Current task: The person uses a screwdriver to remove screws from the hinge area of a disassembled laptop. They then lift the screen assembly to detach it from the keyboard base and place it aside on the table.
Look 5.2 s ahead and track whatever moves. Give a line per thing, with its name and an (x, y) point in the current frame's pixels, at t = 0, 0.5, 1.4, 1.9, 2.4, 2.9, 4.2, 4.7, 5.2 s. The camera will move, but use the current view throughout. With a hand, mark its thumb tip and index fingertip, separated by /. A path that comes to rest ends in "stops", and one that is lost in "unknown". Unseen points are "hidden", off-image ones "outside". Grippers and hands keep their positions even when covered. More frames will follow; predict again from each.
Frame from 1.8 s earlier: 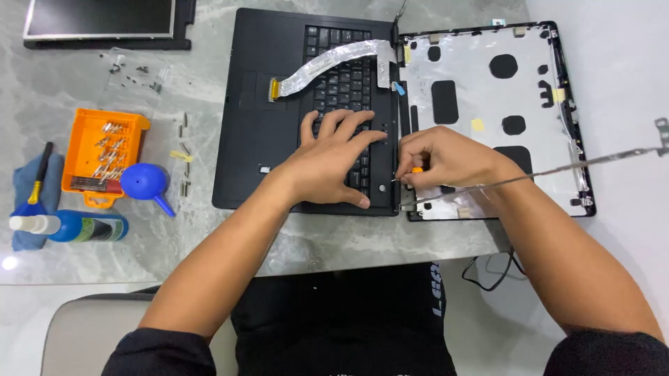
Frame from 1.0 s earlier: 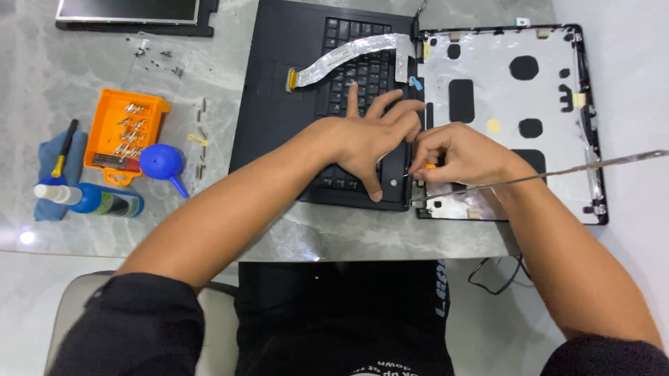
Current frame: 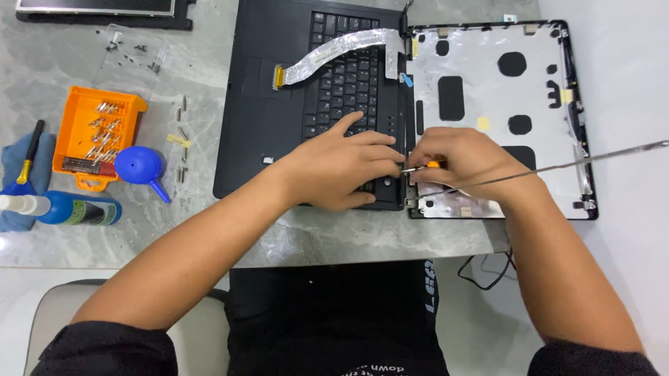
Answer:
orange and black screwdriver: (434, 164) (487, 229) (447, 214) (465, 220) (451, 225) (430, 246) (456, 200) (421, 270) (421, 270)
left hand: (370, 201)/(390, 176) (392, 194)/(408, 191) (405, 196)/(409, 190) (409, 194)/(411, 190) (406, 198)/(415, 189) (373, 218)/(396, 168) (384, 213)/(379, 200) (373, 215)/(376, 203) (367, 209)/(375, 203)
right hand: (413, 179)/(418, 169) (449, 210)/(449, 196) (416, 194)/(423, 196) (424, 191)/(428, 194) (420, 194)/(423, 195) (415, 196)/(424, 191) (437, 160)/(438, 152) (416, 158)/(421, 146) (424, 203)/(412, 183)

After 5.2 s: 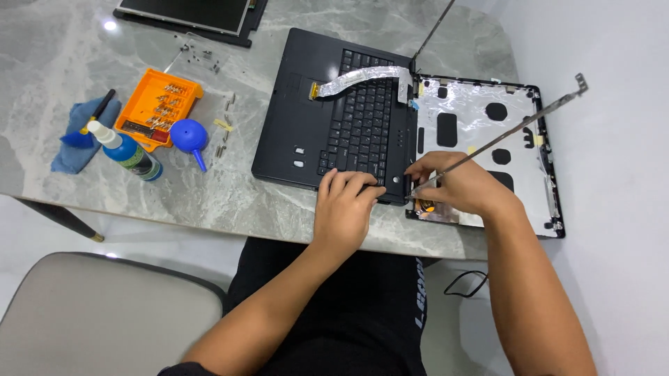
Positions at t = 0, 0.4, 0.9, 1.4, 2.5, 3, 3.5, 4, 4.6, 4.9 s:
orange and black screwdriver: (424, 201) (424, 201) (424, 201) (424, 201) (424, 201) (423, 179) (463, 236) (433, 228) (414, 226) (422, 226)
left hand: (374, 196)/(381, 192) (373, 197)/(380, 197) (372, 199)/(382, 198) (375, 202)/(380, 194) (376, 204)/(382, 189) (378, 206)/(382, 188) (383, 185)/(391, 172) (393, 201)/(413, 182) (394, 200)/(408, 187) (398, 200)/(413, 185)
right hand: (422, 194)/(413, 178) (418, 196)/(414, 179) (418, 197)/(412, 179) (417, 196)/(400, 159) (426, 201)/(417, 161) (428, 197)/(426, 176) (462, 238)/(474, 233) (415, 221)/(419, 215) (387, 229)/(390, 226) (393, 227)/(399, 224)

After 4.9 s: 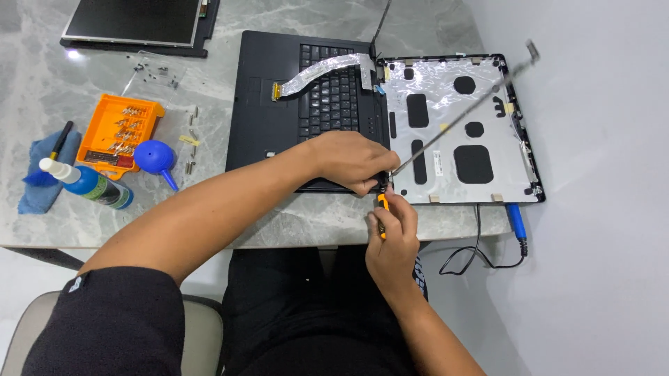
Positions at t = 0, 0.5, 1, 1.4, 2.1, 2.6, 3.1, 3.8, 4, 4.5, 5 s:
orange and black screwdriver: (383, 206) (382, 201) (445, 175) (405, 116) (390, 104) (379, 103) (369, 100) (409, 72) (395, 55) (392, 56) (388, 56)
left hand: (374, 184)/(387, 167) (375, 184)/(382, 163) (351, 164)/(369, 119) (349, 168)/(360, 118) (348, 163)/(351, 119) (350, 175)/(349, 123) (352, 173)/(350, 122) (355, 166)/(372, 148) (359, 168)/(373, 134) (356, 164)/(358, 114) (356, 162)/(358, 113)
right hand: (371, 212)/(375, 208) (372, 212)/(375, 208) (447, 201)/(441, 194) (374, 196)/(391, 174) (374, 165)/(385, 172) (377, 161)/(383, 169) (377, 159)/(382, 166) (453, 127)/(456, 121) (439, 106)/(430, 113) (419, 111)/(415, 113) (421, 111)/(417, 106)

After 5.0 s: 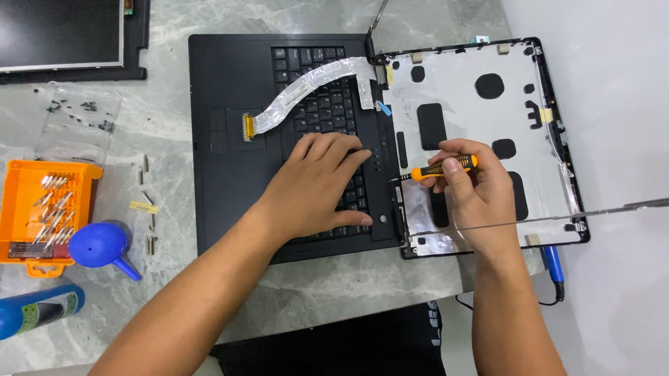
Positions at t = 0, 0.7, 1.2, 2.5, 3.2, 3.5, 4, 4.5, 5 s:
orange and black screwdriver: (433, 170) (417, 177) (408, 146) (413, 191) (413, 182) (434, 158) (431, 157) (413, 186) (426, 198)
right hand: (449, 159)/(442, 147) (408, 183)/(414, 173) (400, 152)/(408, 148) (396, 200)/(402, 197) (397, 192)/(404, 187) (399, 182)/(410, 189) (397, 184)/(408, 193) (398, 204)/(401, 198) (408, 217)/(410, 210)

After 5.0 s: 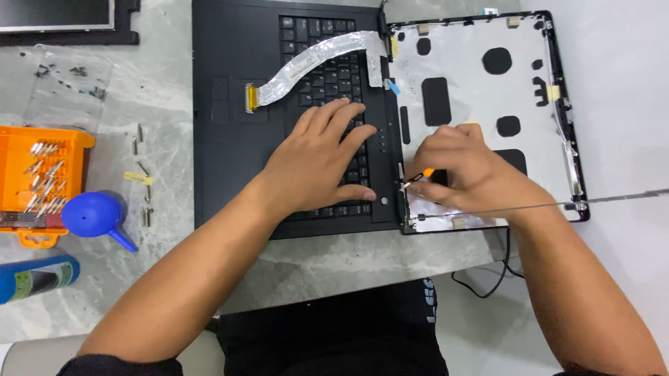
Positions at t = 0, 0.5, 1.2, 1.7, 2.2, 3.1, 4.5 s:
orange and black screwdriver: (429, 172) (443, 143) (445, 151) (421, 172) (425, 178) (449, 230) (448, 226)
left hand: (372, 195)/(368, 128) (369, 195)/(368, 129) (370, 205)/(367, 134) (374, 226)/(382, 142) (385, 227)/(393, 175) (383, 226)/(391, 195) (392, 226)/(399, 189)
right hand: (409, 191)/(412, 185) (402, 170)/(413, 175) (407, 171)/(418, 184) (403, 186)/(405, 182) (408, 190)/(420, 194) (409, 221)/(417, 211) (412, 217)/(414, 219)

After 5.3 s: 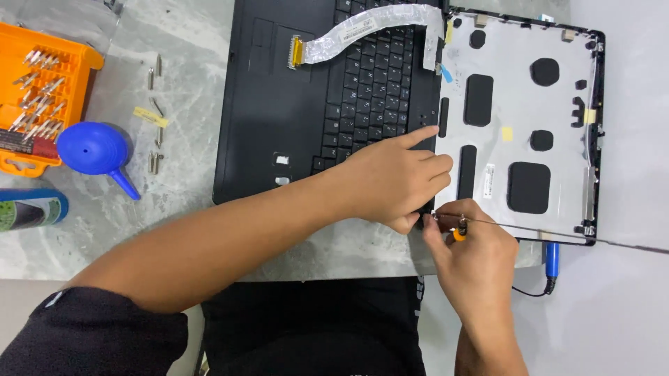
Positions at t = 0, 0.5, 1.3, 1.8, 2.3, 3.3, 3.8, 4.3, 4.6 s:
orange and black screwdriver: (460, 234) (464, 232) (494, 235) (466, 194) (459, 180) (463, 183) (502, 277) (421, 270) (420, 263)
left hand: (420, 207)/(426, 187) (419, 207)/(427, 185) (415, 225)/(444, 191) (379, 230)/(391, 213) (391, 219)/(392, 216) (375, 220)/(392, 213) (354, 225)/(394, 211) (372, 218)/(396, 214) (384, 225)/(402, 222)
right hand: (429, 219)/(439, 219) (428, 216)/(438, 221) (461, 222)/(461, 194) (424, 207)/(433, 193) (421, 199)/(428, 191) (427, 195)/(426, 183) (492, 281)/(534, 245) (428, 260)/(420, 239) (429, 249)/(419, 233)

